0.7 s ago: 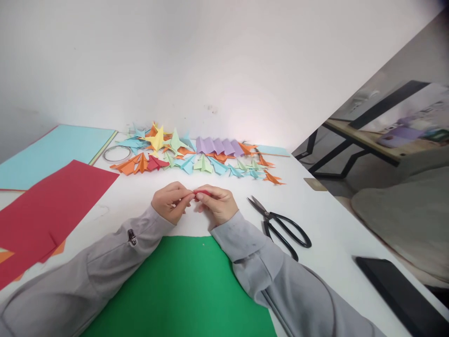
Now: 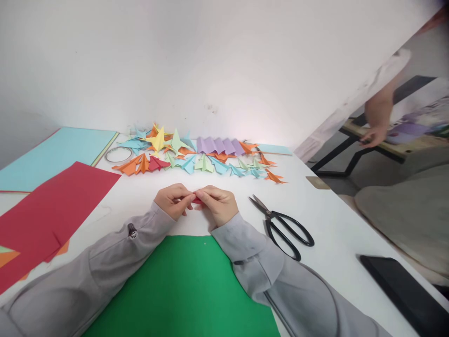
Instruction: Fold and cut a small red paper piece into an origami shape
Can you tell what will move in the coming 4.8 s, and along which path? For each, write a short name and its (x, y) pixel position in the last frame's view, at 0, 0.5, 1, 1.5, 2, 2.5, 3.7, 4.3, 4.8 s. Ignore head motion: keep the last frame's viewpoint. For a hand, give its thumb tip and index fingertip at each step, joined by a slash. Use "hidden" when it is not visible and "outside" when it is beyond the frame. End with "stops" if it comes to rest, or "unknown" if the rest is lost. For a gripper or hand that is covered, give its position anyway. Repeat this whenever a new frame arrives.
small red origami paper: (197, 198) (200, 210) (200, 205) (188, 202) (188, 203) (190, 196) (190, 203) (189, 208) (188, 210)
left hand: (196, 196)/(199, 199) (204, 202)/(197, 207) (201, 194)/(191, 205) (196, 190)/(190, 194) (195, 195)/(190, 200) (185, 176)/(192, 188) (196, 194)/(191, 197) (194, 189)/(191, 199) (199, 190)/(186, 201)
right hand: (196, 192)/(193, 195) (194, 192)/(203, 208) (199, 188)/(203, 205) (193, 199)/(194, 208) (193, 201)/(189, 209) (196, 201)/(190, 201) (195, 201)/(196, 213) (194, 203)/(201, 220) (189, 204)/(194, 219)

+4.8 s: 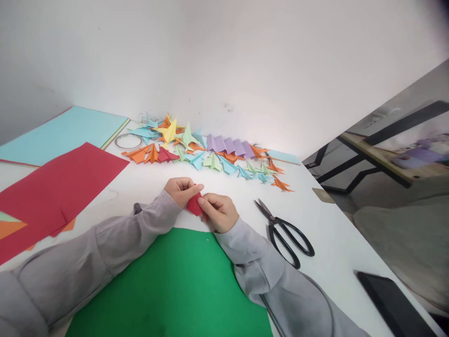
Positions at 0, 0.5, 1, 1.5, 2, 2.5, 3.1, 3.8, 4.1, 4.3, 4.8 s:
small red origami paper: (195, 204) (207, 194) (205, 211) (206, 199) (204, 204) (205, 192) (203, 194) stops
left hand: (209, 185)/(194, 195) (212, 196)/(204, 194) (221, 207)/(212, 214) (216, 202)/(209, 205) (207, 196)/(197, 197) (208, 188)/(206, 187) (204, 188)/(205, 183) (204, 188)/(202, 185) (202, 188)/(204, 186) (203, 186)/(205, 184) (210, 192)/(204, 189)
right hand: (198, 198)/(200, 214) (218, 182)/(208, 205) (208, 188)/(212, 208) (211, 184)/(214, 205) (205, 192)/(204, 202) (207, 188)/(208, 185) (207, 191)/(207, 183) (207, 190)/(206, 183) (207, 191)/(206, 185) (208, 191)/(206, 187) (210, 188)/(207, 190)

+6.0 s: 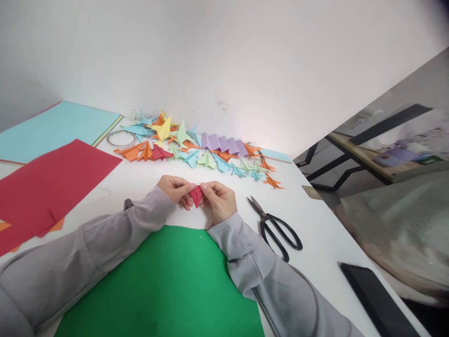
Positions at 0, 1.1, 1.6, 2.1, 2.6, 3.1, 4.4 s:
small red origami paper: (196, 196) (197, 200) (195, 206) (200, 208) (202, 207) (200, 200) (199, 200)
left hand: (196, 185)/(197, 192) (202, 187)/(196, 198) (206, 194)/(194, 199) (209, 192)/(197, 203) (210, 192)/(195, 203) (205, 188)/(192, 198) (203, 184)/(193, 199)
right hand: (200, 184)/(201, 191) (200, 184)/(202, 198) (196, 186)/(198, 208) (196, 189)/(204, 207) (201, 187)/(205, 207) (206, 181)/(206, 202) (201, 184)/(200, 202)

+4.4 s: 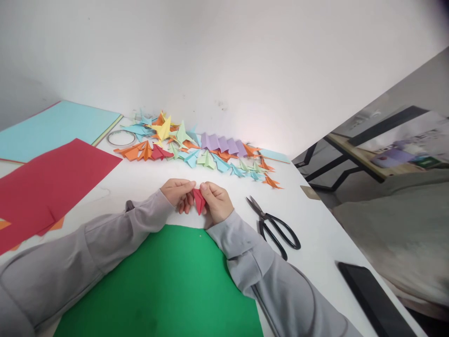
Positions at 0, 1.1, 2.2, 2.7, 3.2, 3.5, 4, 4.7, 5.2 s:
small red origami paper: (199, 200) (197, 193) (198, 188) (194, 190) (194, 191) (195, 194) (198, 202) (197, 190) (201, 191)
left hand: (203, 184)/(193, 199) (201, 187)/(195, 186) (202, 192)/(200, 181) (196, 176)/(189, 184) (195, 178)/(190, 183) (198, 181)/(191, 187) (203, 192)/(189, 189) (194, 196)/(195, 182) (196, 200)/(200, 187)
right hand: (201, 184)/(200, 202) (197, 189)/(199, 198) (199, 185)/(202, 183) (197, 187)/(195, 180) (196, 187)/(196, 183) (200, 183)/(204, 189) (199, 193)/(204, 186) (200, 193)/(205, 183) (200, 191)/(199, 191)

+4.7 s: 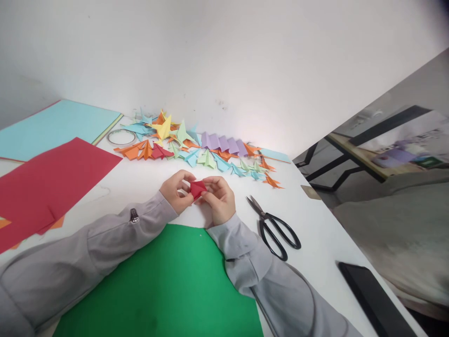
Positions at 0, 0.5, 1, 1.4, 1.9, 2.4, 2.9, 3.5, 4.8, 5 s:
left hand: (195, 196)/(195, 181) (196, 199)/(200, 187) (190, 190)/(196, 187) (193, 189)/(201, 186) (190, 190)/(198, 188) (190, 188)/(196, 190) (190, 189)/(191, 189) (190, 188)/(188, 183) (192, 191)/(198, 187) (197, 196)/(200, 186)
right hand: (201, 193)/(205, 182) (200, 190)/(199, 190) (203, 190)/(197, 187) (208, 188)/(200, 187) (205, 190)/(197, 192) (208, 191)/(197, 188) (204, 190)/(201, 187) (207, 187)/(207, 183) (203, 190)/(201, 183) (203, 189)/(201, 183)

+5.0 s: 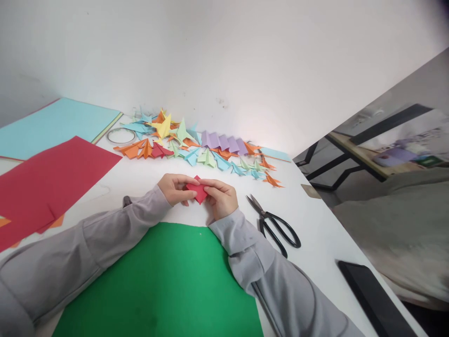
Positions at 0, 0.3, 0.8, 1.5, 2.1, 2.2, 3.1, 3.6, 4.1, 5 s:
left hand: (197, 194)/(199, 185) (199, 194)/(199, 186) (198, 186)/(192, 185) (200, 189)/(194, 183) (194, 193)/(197, 182) (194, 190)/(198, 179) (194, 188)/(198, 183) (189, 187)/(192, 183) (191, 185)/(186, 179) (187, 185)/(195, 181)

